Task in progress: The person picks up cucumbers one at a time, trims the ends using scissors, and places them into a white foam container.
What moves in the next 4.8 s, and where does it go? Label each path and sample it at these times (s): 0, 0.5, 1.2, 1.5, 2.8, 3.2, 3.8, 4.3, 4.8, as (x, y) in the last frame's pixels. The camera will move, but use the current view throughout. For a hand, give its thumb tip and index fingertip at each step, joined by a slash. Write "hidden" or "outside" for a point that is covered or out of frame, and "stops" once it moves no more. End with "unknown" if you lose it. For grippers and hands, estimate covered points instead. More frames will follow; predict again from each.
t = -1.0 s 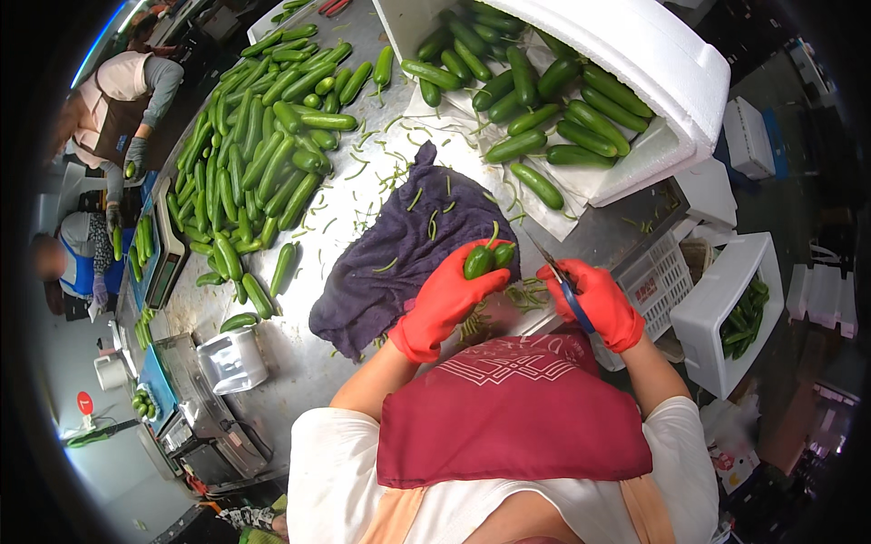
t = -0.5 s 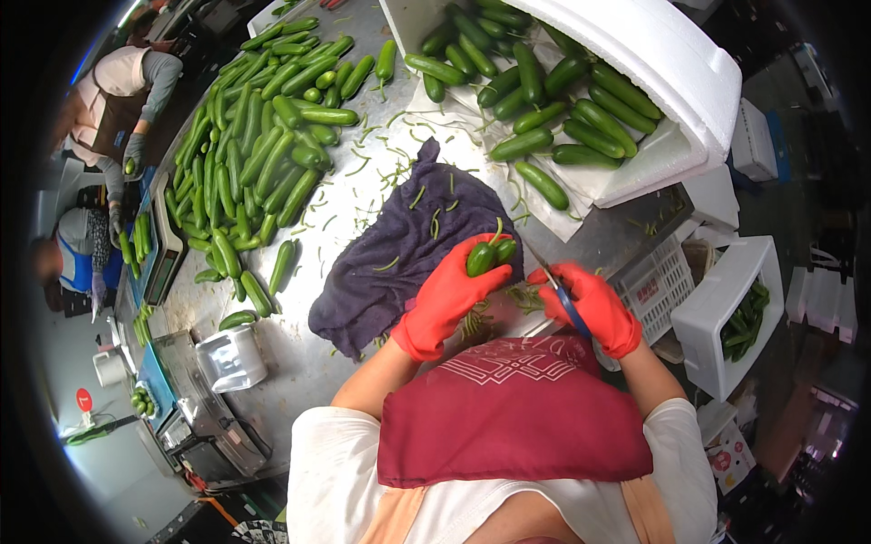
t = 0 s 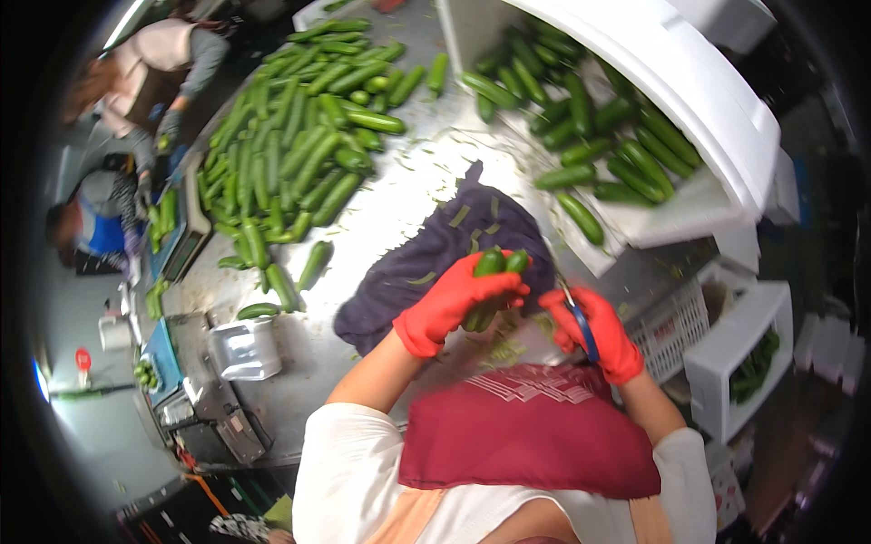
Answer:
blue-handled scissors: (577, 316) (556, 297) (608, 299) (613, 310) (562, 269) (547, 307) (565, 302) (566, 286) (533, 273)
pair of green cucumbers: (573, 199) (573, 199) (585, 221) (593, 234) (503, 249) (496, 264) (509, 261) (388, 211) hidden
left hand: (513, 273)/(521, 259) (366, 93)/(382, 82) (580, 231)/(577, 197) (574, 244)/(599, 210) (499, 230)/(508, 201) (512, 266)/(503, 208) (514, 282)/(497, 205) (370, 190)/(396, 176) (468, 113)/(502, 76)
right hand: (555, 313)/(549, 305) (559, 289)/(530, 297) (592, 297)/(586, 285) (606, 306)/(593, 297) (542, 268)/(533, 264) (531, 318)/(534, 281) (550, 310)/(550, 287) (548, 285)/(541, 280) (517, 276)/(511, 272)

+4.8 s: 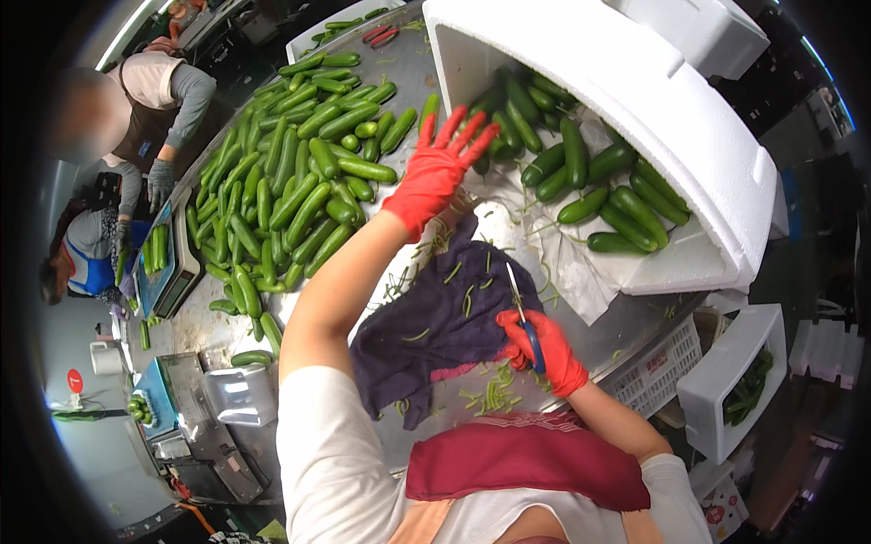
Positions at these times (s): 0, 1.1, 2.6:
blue-handled scissors: (525, 324) (557, 328) (557, 310)
pair of green cucumbers: (482, 147) (466, 292) (472, 340)
left hand: (458, 163)/(493, 125) (457, 247)/(506, 252) (465, 288)/(521, 301)
right hand: (509, 327)/(504, 323) (533, 339)/(527, 312) (537, 297)/(540, 280)

